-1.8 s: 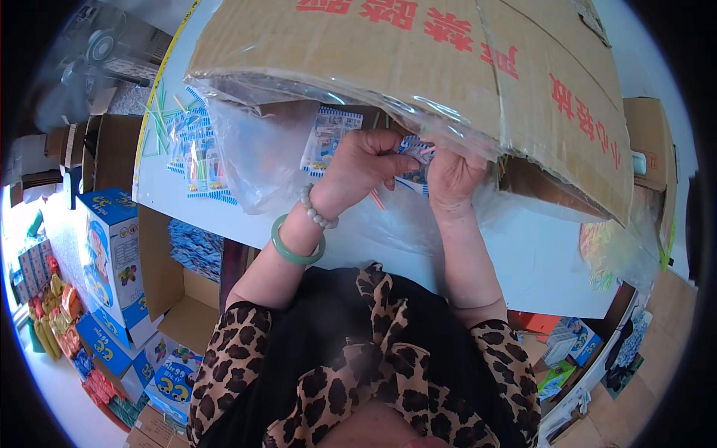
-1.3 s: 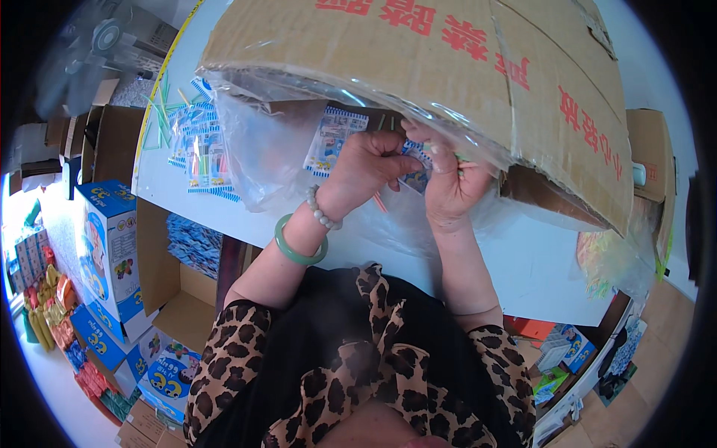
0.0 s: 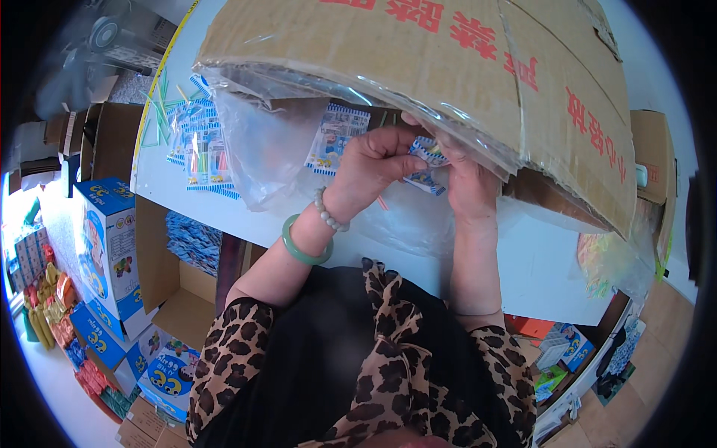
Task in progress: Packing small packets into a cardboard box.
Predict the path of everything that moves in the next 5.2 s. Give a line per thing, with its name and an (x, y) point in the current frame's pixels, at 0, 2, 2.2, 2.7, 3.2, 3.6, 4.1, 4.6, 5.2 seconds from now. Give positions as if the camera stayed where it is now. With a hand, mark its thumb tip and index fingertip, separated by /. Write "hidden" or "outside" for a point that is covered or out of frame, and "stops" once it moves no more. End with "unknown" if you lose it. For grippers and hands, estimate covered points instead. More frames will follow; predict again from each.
blue-and-white candy packet: (427, 164) (201, 163) (202, 139) (208, 157) stops
blue-and-white candy packet: (338, 137) (338, 137) (341, 136) (371, 144) (396, 167) (375, 183) (372, 187) (370, 187) (446, 146)
left hand: (420, 162)/(419, 152) (260, 181)/(259, 172) (211, 129)/(197, 117) (347, 211)/(337, 195) (386, 165)/(384, 160) (372, 176)/(369, 173) (373, 177)/(368, 174) (374, 177)/(372, 171) (437, 144)/(444, 124)
right hand: (446, 141)/(430, 128) (354, 197)/(362, 180) (356, 141)/(379, 117) (401, 142)/(409, 146) (432, 88)/(440, 67) (439, 82)/(439, 55) (380, 67)/(386, 41) (393, 58)/(397, 40) (399, 124)/(401, 105)

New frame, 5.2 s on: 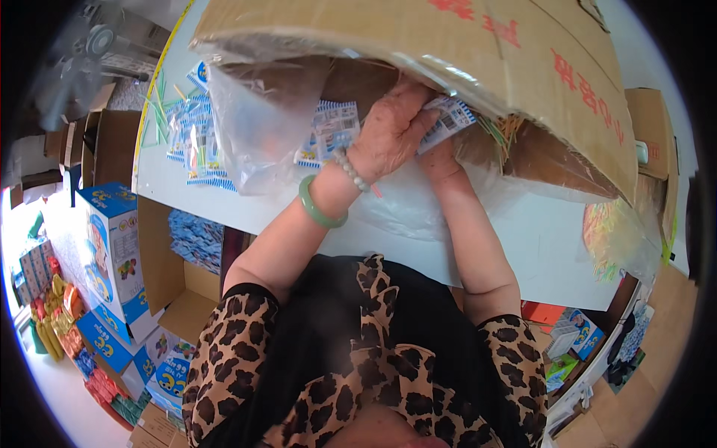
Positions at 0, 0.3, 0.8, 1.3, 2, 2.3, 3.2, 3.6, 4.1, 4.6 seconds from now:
blue-and-white candy packet: (444, 121) (379, 114) (383, 132) (385, 130) (396, 142) (401, 138) (379, 147) (354, 184) (204, 131) (210, 140)
blue-and-white candy packet: (332, 130) (332, 130) (332, 130) (332, 130) (332, 130) (332, 130) (332, 130) (332, 130) (343, 130) (357, 164)
bunch of pink candy straws: hidden hidden (443, 112) (430, 114) (403, 119) (403, 130) (378, 151) (315, 142) (258, 136) (219, 135)
left hand: (435, 123)/(442, 104) (383, 113)/(388, 104) (380, 125)/(386, 113) (380, 117)/(378, 121) (391, 143)/(382, 146) (396, 143)/(397, 143) (357, 137)/(380, 128) (339, 202)/(343, 174) (202, 119)/(197, 116) (353, 156)/(351, 150)
right hand: (397, 108)/(399, 90) (422, 103)/(418, 92) (421, 106)/(424, 90) (422, 113)/(422, 101) (414, 102)/(403, 93) (409, 113)/(401, 110) (404, 157)/(392, 130) (365, 191)/(360, 183) (363, 143)/(382, 117) (381, 155)/(376, 154)

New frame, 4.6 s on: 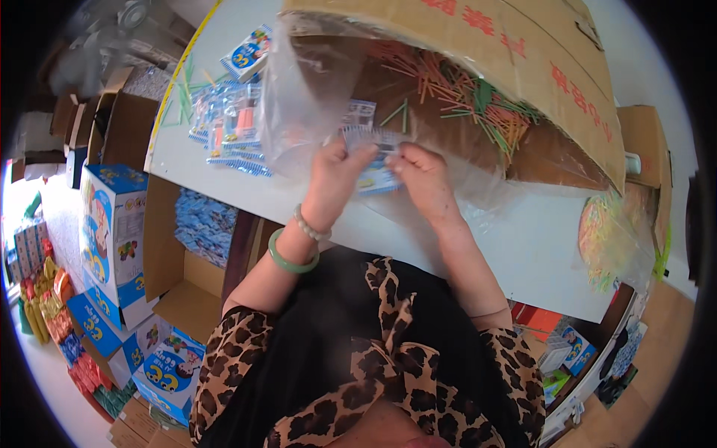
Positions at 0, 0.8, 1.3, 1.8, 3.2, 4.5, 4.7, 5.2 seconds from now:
blue-and-white candy packet: (374, 160) (409, 196) (410, 198) (409, 198) (464, 135) (445, 152) (415, 136) (420, 141)
left hand: (373, 151)/(372, 146) (418, 188)/(412, 186) (417, 190)/(413, 188) (418, 190)/(415, 188) (457, 124)/(460, 116) (442, 141)/(446, 135) (418, 114)/(421, 105) (417, 121)/(424, 114)
right hand: (397, 154)/(392, 153) (447, 79)/(450, 61) (439, 72)/(445, 44) (469, 78)/(476, 56) (433, 122)/(441, 110) (447, 122)/(439, 115) (447, 122)/(442, 110) (440, 123)/(438, 110)

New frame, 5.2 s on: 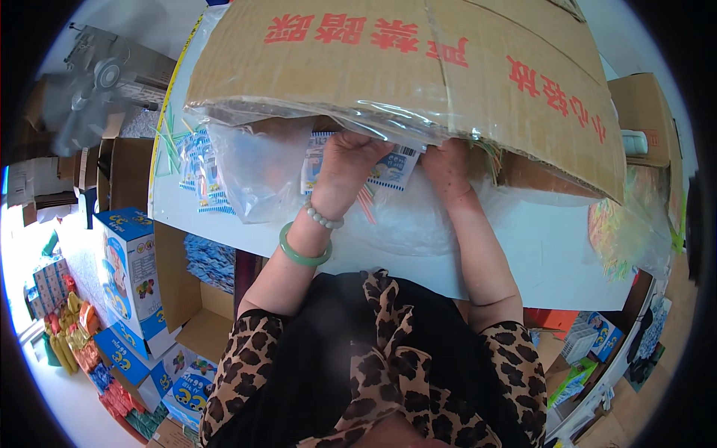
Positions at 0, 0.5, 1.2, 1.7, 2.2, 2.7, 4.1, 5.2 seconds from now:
blue-and-white candy packet: (392, 164) (379, 168) (393, 163) (386, 163) (398, 168) (398, 171) (394, 165) (215, 168)
bunch of pink candy straws: hidden hidden hidden (436, 145) (419, 151) (414, 154) (389, 166) hidden
left hand: (387, 142)/(392, 133) (382, 142)/(387, 136) (392, 160)/(389, 148) (386, 169)/(388, 150) (401, 168)/(393, 174) (401, 177)/(397, 175) (389, 153)/(399, 146) (212, 164)/(210, 158)
right hand: (418, 134)/(414, 121) (444, 135)/(438, 126) (412, 142)/(403, 128) (426, 139)/(418, 131) (443, 140)/(444, 128) (439, 133)/(419, 127) (410, 163)/(406, 141) (351, 166)/(363, 148)

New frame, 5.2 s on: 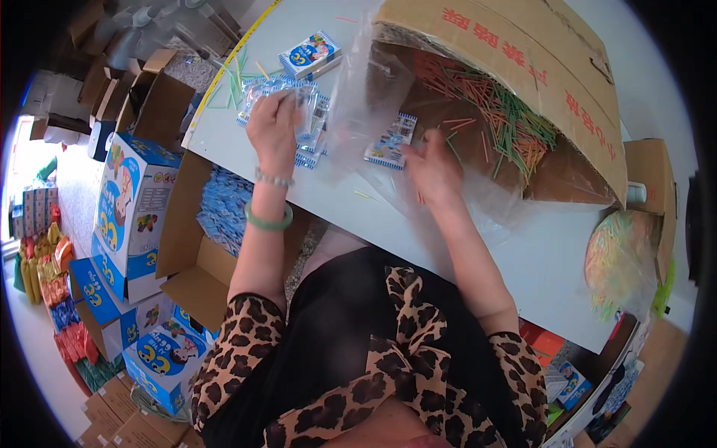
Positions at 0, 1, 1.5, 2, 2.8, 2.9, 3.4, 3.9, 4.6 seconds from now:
blue-and-white candy packet: (392, 141) (419, 166) (432, 184) (430, 220) (447, 178) (466, 157) (479, 172) (462, 174) (440, 152)
left hand: (290, 105)/(289, 100) (422, 155)/(426, 150) (444, 180)/(442, 177) (428, 219)/(433, 213) (449, 190)/(448, 186) (464, 152)/(468, 149) (474, 161)/(476, 154) (460, 168)/(462, 160) (441, 141)/(449, 138)
right hand: (408, 153)/(421, 141) (473, 150)/(479, 145) (508, 130)/(514, 114) (522, 142)/(524, 132) (472, 145)/(470, 139) (466, 144)/(463, 138) (459, 146)/(451, 133) (503, 156)/(512, 149) (466, 136)/(469, 124)

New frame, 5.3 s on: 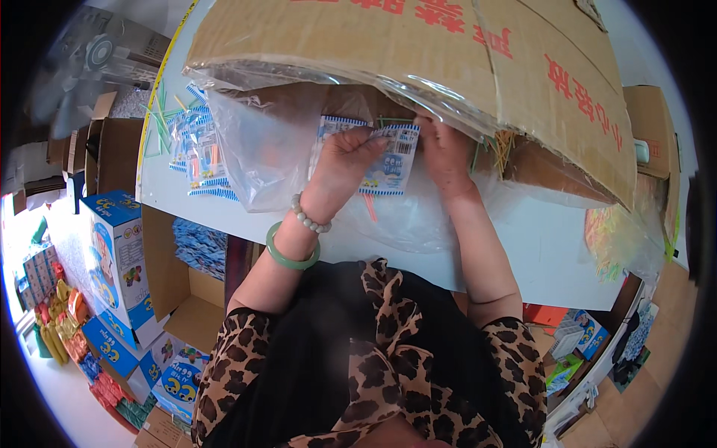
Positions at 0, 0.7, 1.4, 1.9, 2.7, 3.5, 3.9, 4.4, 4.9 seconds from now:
blue-and-white candy packet: (389, 158) (393, 164) (402, 178) (388, 166) (285, 235) (212, 156) stops
blue-and-white candy packet: (334, 137) (334, 137) (334, 137) (334, 137) (334, 137) (365, 141) (372, 162) (383, 177) (371, 168)
bunch of pink and green candy straws: hidden (417, 133) (405, 167) (388, 169) (285, 234) (218, 156) stops
left hand: (384, 144)/(388, 146) (394, 157)/(388, 157) (406, 165)/(408, 160) (382, 147)/(394, 146) (289, 213)/(288, 203) (217, 182)/(200, 176) (374, 169)/(376, 160) (380, 187)/(377, 176) (370, 176)/(372, 165)
right hand: (419, 123)/(418, 111) (434, 113)/(416, 105) (426, 130)/(417, 130) (409, 176)/(407, 146) (329, 218)/(326, 208) (380, 140)/(393, 119) (390, 148)/(387, 142) (359, 54)/(363, 35) (378, 40)/(386, 18)

